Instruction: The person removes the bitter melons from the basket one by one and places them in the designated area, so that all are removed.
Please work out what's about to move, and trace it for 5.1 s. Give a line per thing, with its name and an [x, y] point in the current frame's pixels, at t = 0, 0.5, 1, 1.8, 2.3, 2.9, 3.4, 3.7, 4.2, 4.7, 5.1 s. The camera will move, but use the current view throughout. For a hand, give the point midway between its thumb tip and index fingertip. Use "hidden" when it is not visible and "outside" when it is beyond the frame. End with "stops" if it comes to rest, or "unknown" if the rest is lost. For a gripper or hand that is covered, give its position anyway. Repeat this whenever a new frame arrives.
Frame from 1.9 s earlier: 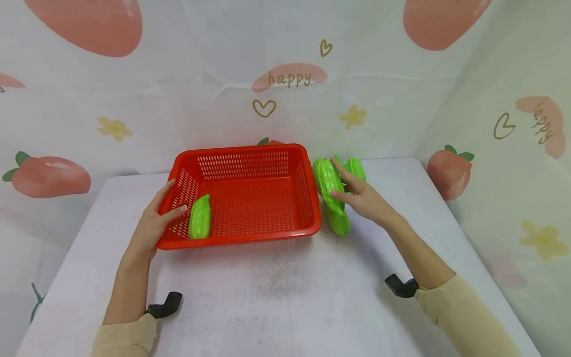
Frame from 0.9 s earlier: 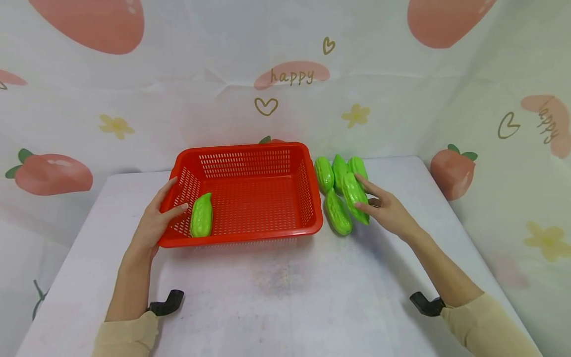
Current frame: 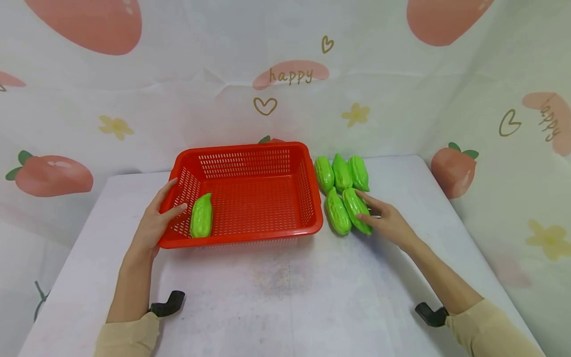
right hand: [356, 203] [357, 205] [356, 204] [358, 203] [357, 195] [344, 186] [325, 182] [310, 182] [289, 182] [267, 188] [253, 191]

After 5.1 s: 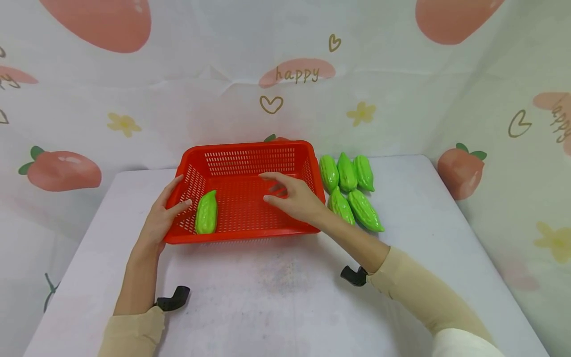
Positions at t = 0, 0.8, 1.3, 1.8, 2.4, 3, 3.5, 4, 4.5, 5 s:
green bitter melon: [206, 213] [206, 213] [206, 213] [206, 213] [206, 213] [207, 212] [209, 208] [222, 201] [232, 196] [246, 191]
right hand: [258, 188] [227, 200] [215, 202] [206, 203] [198, 208] [196, 212] [199, 207] [212, 201] [222, 194] [237, 191]

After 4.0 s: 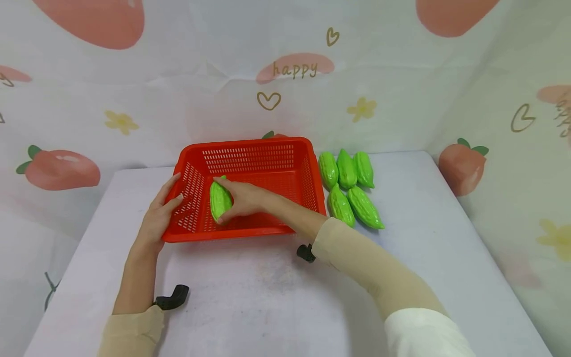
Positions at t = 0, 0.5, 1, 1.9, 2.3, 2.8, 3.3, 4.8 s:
green bitter melon: [220, 199] [230, 194] [244, 189] [274, 179] [293, 179] [316, 179] [341, 179] [387, 195]
right hand: [210, 199] [220, 193] [235, 190] [266, 180] [285, 180] [310, 180] [336, 180] [383, 197]

